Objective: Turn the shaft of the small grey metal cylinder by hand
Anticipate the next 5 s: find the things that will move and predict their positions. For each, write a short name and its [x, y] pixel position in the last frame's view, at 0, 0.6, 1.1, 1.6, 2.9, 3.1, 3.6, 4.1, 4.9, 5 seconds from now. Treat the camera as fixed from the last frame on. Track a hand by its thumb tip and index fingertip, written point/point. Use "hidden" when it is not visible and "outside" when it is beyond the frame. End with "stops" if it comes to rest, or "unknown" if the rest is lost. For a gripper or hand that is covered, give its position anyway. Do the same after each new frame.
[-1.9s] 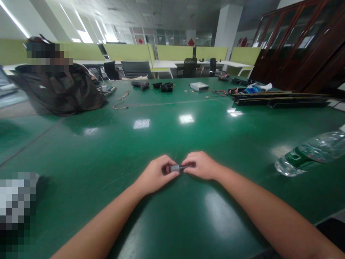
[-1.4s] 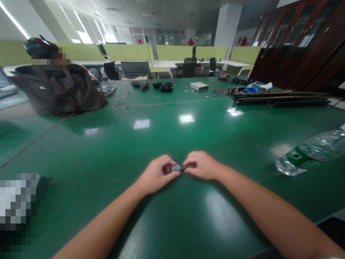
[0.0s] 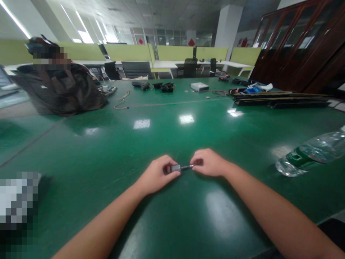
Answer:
right hand: [195, 168]/[192, 167] [187, 170]/[185, 168] [184, 171]/[182, 169] [186, 171]/[183, 169] [193, 169]/[190, 168] [198, 166]/[196, 163] [186, 171]/[185, 168] [184, 172]/[182, 169] stops

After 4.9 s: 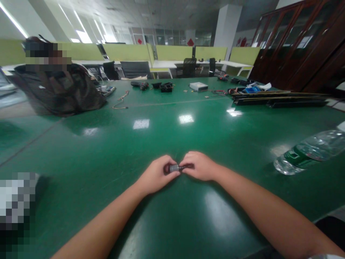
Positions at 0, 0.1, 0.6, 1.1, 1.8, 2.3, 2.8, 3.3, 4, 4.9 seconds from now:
right hand: [183, 171]/[180, 168] [184, 171]/[180, 169] [186, 171]/[182, 169] [187, 171]/[183, 168] [196, 165]/[194, 163] [181, 170]/[179, 168] [183, 171]/[180, 168] [184, 170]/[180, 168] [187, 170]/[182, 169] [191, 168]/[188, 167]

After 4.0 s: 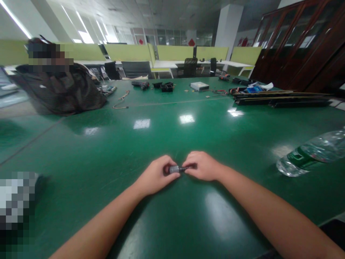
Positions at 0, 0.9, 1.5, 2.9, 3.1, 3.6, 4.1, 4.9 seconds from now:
right hand: [187, 172]/[182, 170] [192, 170]/[188, 169] [192, 167]/[189, 165] [184, 171]/[182, 169] [185, 171]/[182, 169] [186, 171]/[183, 169] [188, 170]/[185, 168] [198, 165]/[195, 163]

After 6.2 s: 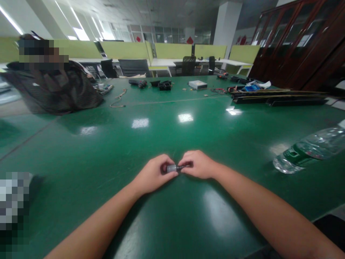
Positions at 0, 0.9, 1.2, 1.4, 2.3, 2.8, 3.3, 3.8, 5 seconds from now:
right hand: [183, 171]/[178, 168] [185, 170]/[181, 168] [186, 170]/[182, 168] [187, 170]/[183, 169] [198, 163]/[195, 160] [181, 170]/[177, 167] [181, 170]/[177, 167] [181, 171]/[177, 169] [186, 171]/[182, 169]

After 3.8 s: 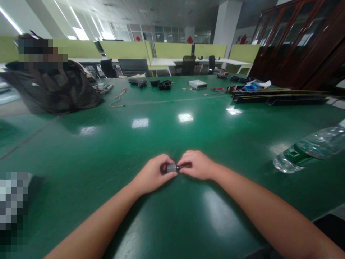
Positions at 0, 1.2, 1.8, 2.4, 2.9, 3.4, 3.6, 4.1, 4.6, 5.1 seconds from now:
right hand: [181, 171]/[177, 168] [185, 171]/[182, 169] [189, 169]/[186, 168] [197, 164]/[194, 162] [179, 171]/[177, 168] [182, 171]/[177, 166] [182, 171]/[178, 168] [182, 171]/[178, 169] [183, 171]/[178, 169] [185, 171]/[181, 169]

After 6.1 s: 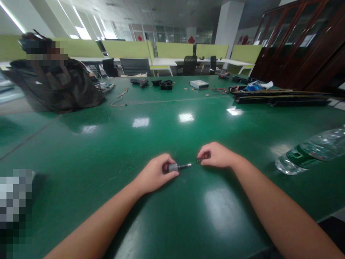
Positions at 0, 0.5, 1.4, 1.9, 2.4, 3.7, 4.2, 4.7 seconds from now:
right hand: [202, 164]/[198, 160] [181, 170]/[181, 168] [185, 171]/[181, 168] [187, 170]/[184, 169] [190, 169]/[186, 168] [197, 164]/[194, 162] [183, 170]/[180, 167] [184, 170]/[180, 167]

